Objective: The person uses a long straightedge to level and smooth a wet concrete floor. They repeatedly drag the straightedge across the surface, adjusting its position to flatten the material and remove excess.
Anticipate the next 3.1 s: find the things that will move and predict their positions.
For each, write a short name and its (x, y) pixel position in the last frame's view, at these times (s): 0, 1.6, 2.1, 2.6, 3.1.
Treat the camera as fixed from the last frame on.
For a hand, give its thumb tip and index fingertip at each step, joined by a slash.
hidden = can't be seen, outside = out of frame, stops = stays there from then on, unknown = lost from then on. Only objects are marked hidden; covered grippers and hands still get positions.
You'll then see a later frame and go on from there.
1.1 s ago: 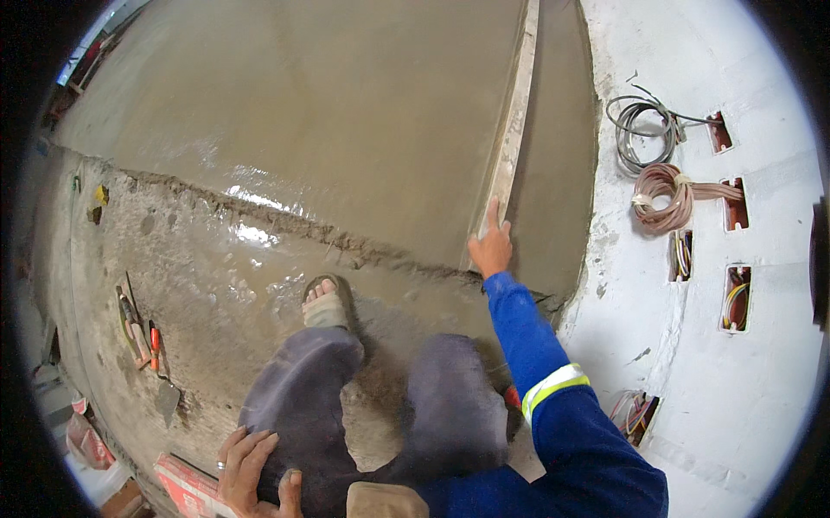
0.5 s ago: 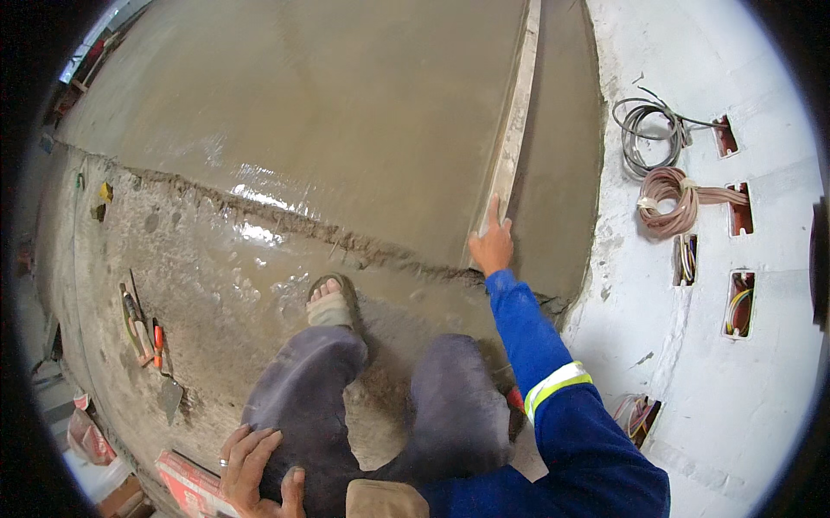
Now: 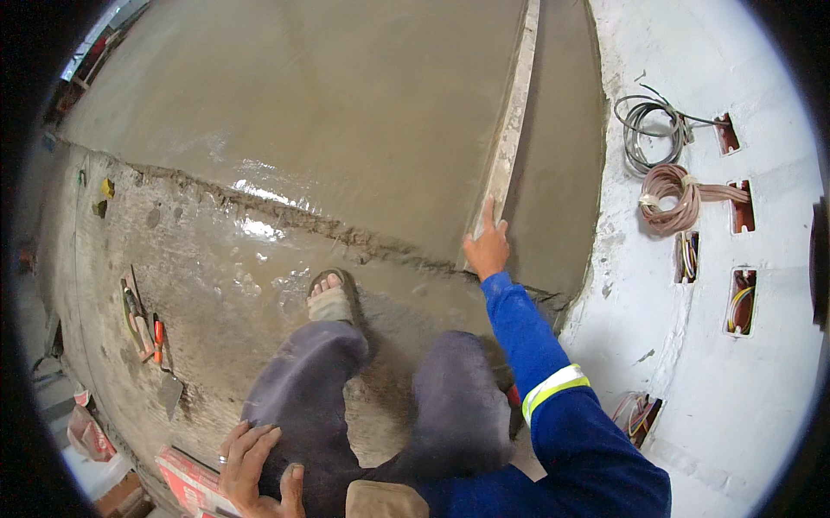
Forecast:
long metal straightedge: (514, 119) (502, 129) (502, 114) (555, 94) (588, 125)
left hand: (295, 466)/(274, 434) (305, 479)/(283, 447) (306, 477)/(283, 448) (315, 477)/(293, 451) (311, 463)/(284, 439)
right hand: (473, 236)/(498, 195) (450, 238)/(473, 197) (447, 227)/(469, 187) (433, 227)/(463, 182) (424, 346)/(437, 320)

